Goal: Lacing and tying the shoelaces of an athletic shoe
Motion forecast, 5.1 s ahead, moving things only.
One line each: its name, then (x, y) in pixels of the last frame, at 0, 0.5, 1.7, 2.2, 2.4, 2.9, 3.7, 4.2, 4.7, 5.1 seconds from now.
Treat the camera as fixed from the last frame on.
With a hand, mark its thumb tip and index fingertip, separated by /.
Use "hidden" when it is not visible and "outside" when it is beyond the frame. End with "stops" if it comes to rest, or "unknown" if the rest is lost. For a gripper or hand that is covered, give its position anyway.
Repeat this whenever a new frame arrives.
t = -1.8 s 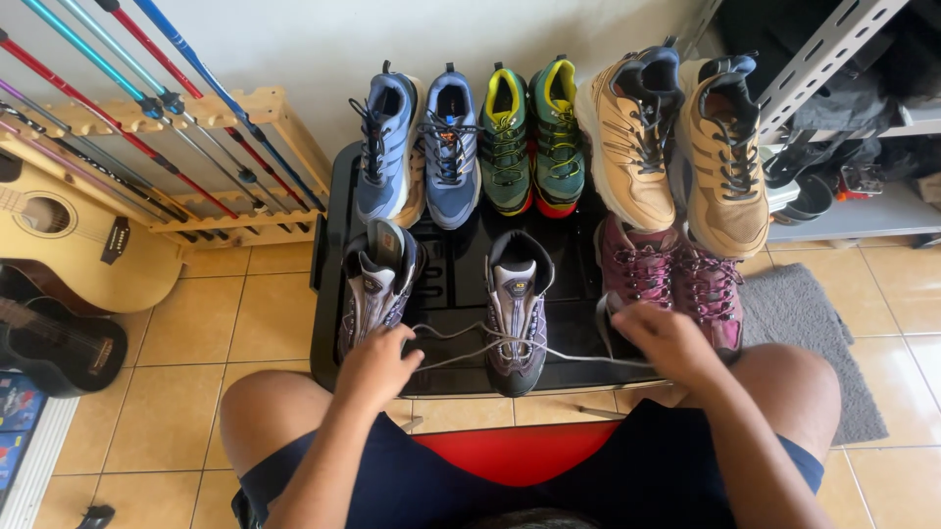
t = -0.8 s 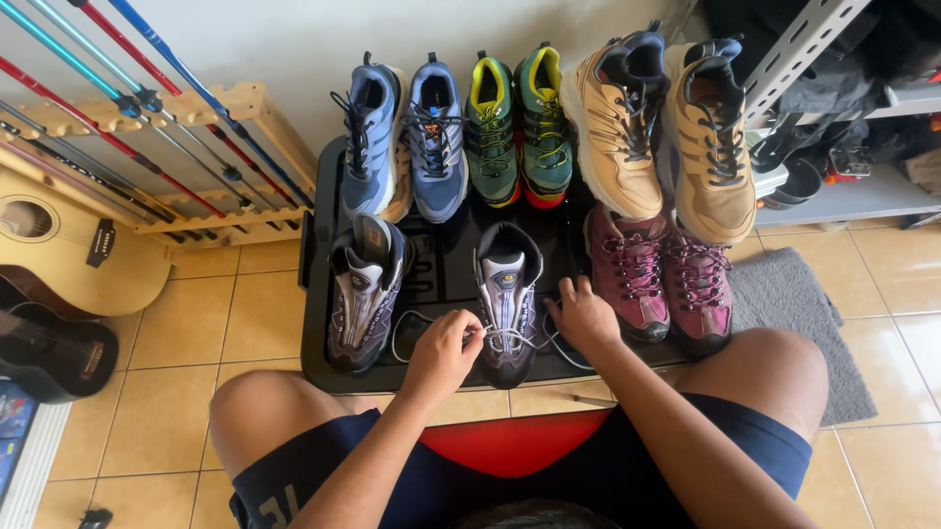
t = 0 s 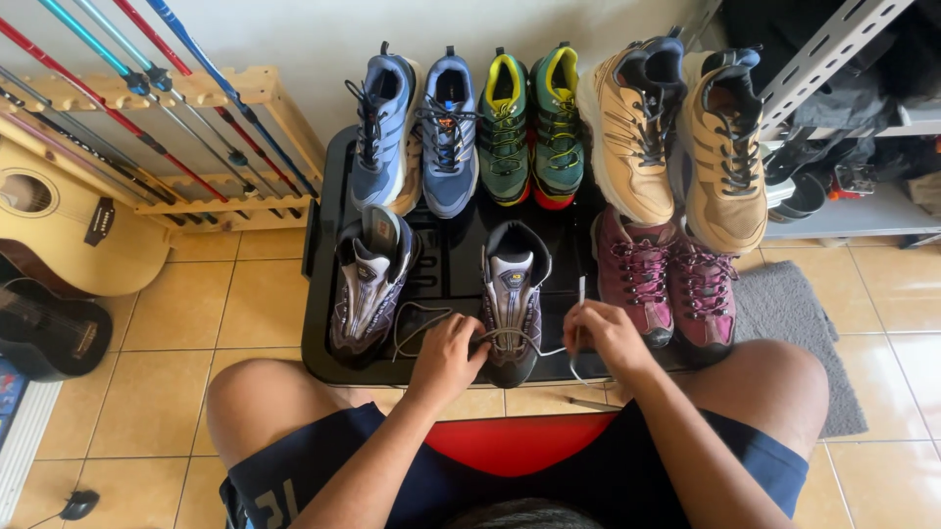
left hand: (486, 348)/(482, 334) (468, 347)/(468, 346) (510, 346)/(511, 343) (507, 345)/(507, 347) (508, 346)/(508, 347) (507, 346)/(519, 331) (505, 346)/(502, 336) (505, 348)/(502, 342) (505, 347)/(502, 342) (507, 348)/(505, 332)
right hand: (573, 319)/(564, 325) (540, 339)/(543, 336) (529, 343)/(542, 353) (526, 337)/(542, 344) (525, 342)/(541, 347) (532, 335)/(533, 338) (528, 335)/(536, 337) (521, 329)/(532, 334) (538, 305)/(545, 306) (572, 269)/(560, 268)

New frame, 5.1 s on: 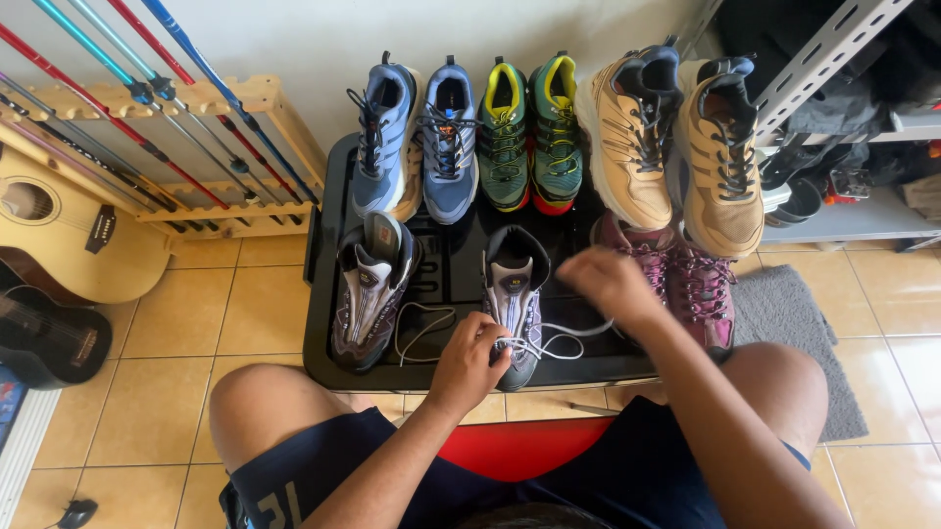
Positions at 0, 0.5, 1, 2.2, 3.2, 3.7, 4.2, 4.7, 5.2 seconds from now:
gray shoelace: (522, 347) (519, 340) (516, 344) (516, 347) (495, 342) (498, 332) (495, 330) (498, 343) (499, 333)
left hand: (507, 353)/(506, 337) (507, 354)/(505, 341) (506, 353)/(502, 338) (506, 356)/(503, 340) (488, 346)/(494, 329) (498, 328)/(497, 333) (474, 319)/(474, 314) (419, 291)/(421, 285) (508, 333)/(506, 330)
right hand: (572, 274)/(560, 273) (644, 228)/(631, 242) (532, 334)/(537, 307) (547, 328)/(540, 327) (494, 357)/(501, 344) (496, 344)/(503, 349) (506, 363)/(512, 325) (546, 378)/(564, 381) (500, 356)/(507, 355)

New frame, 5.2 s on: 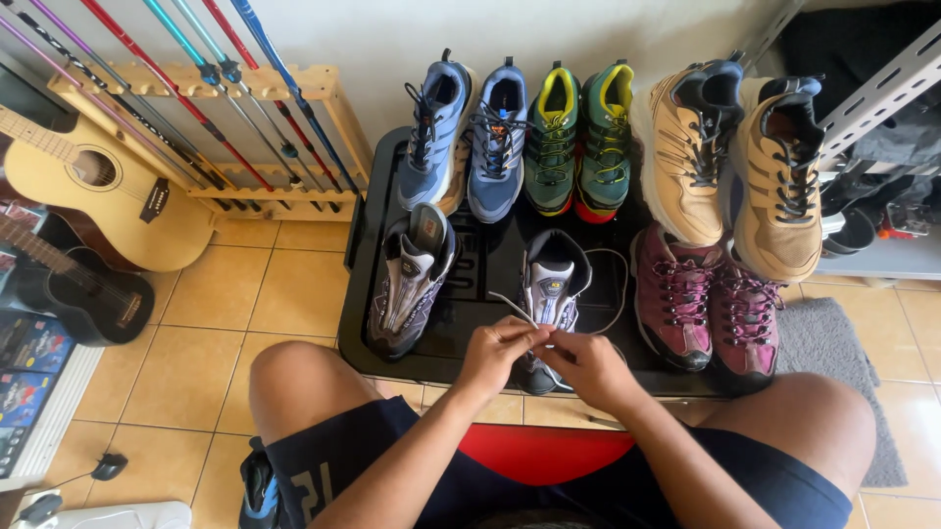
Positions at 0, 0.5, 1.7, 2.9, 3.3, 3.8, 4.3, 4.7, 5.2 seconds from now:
left hand: (553, 332)/(552, 329) (519, 327)/(517, 308) (523, 343)/(517, 344) (521, 323)/(519, 325) (525, 321)/(520, 323) (518, 311)/(516, 311) (517, 318)/(513, 315) (437, 259)/(455, 270) (522, 322)/(517, 323)
right hand: (540, 355)/(547, 355) (552, 371)/(559, 373) (571, 352)/(578, 331) (566, 358)/(575, 335) (564, 349)/(574, 329) (533, 362)/(575, 325) (534, 362)/(575, 323) (536, 362)/(576, 324) (542, 362)/(578, 321)

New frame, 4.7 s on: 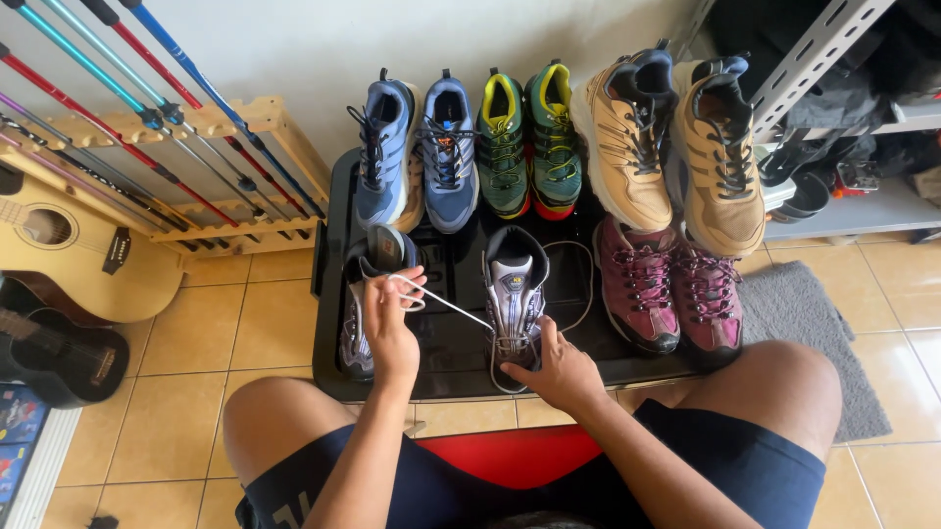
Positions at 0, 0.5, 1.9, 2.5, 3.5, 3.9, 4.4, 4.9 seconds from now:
gray shoelace: (493, 329) (501, 342) (499, 336) (503, 340) (516, 337) (513, 338) (509, 324) (509, 315)
left hand: (386, 282)/(407, 290) (487, 331)/(482, 332) (483, 329)/(478, 329) (483, 338)/(483, 349) (490, 324)/(490, 326) (491, 325)/(492, 326) (472, 312)/(446, 326) (475, 309)/(484, 308)
right hand: (504, 368)/(540, 325) (509, 368)/(541, 322) (513, 357)/(542, 315) (524, 343)/(547, 315) (533, 319)/(549, 324) (529, 332)/(525, 325) (509, 336)/(517, 352) (536, 320)/(534, 332)

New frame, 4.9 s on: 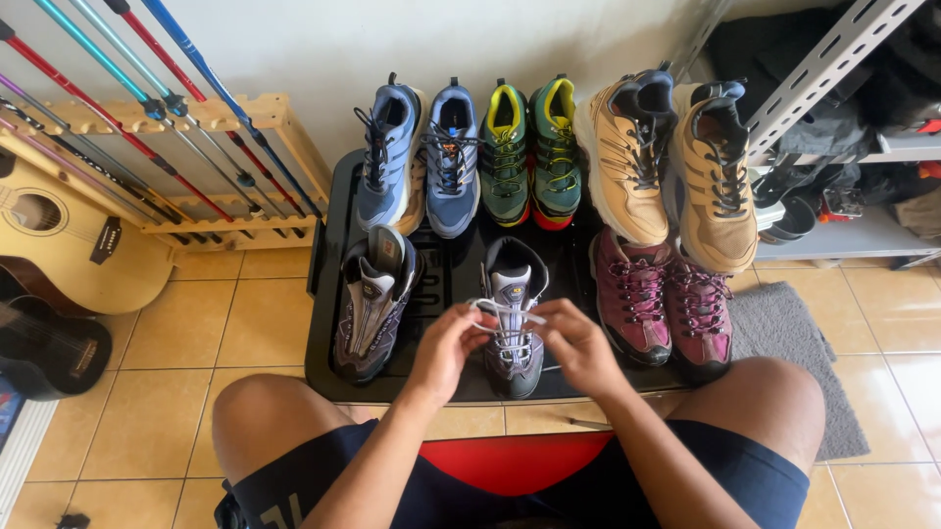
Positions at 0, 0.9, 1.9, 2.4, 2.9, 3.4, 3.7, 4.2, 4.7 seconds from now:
gray shoelace: (509, 320) (526, 346) stops
left hand: (475, 314)/(484, 313) (518, 359)/(534, 328) (476, 315)/(505, 309) (512, 346)/(518, 335) (518, 348)/(512, 346) (518, 349)/(517, 345) stops
right hand: (536, 327)/(533, 339) (549, 352)/(536, 359) (597, 371)/(602, 380) (543, 362)/(552, 344) (561, 317)/(565, 314) (540, 340)/(541, 337) (539, 347)/(546, 346) stops

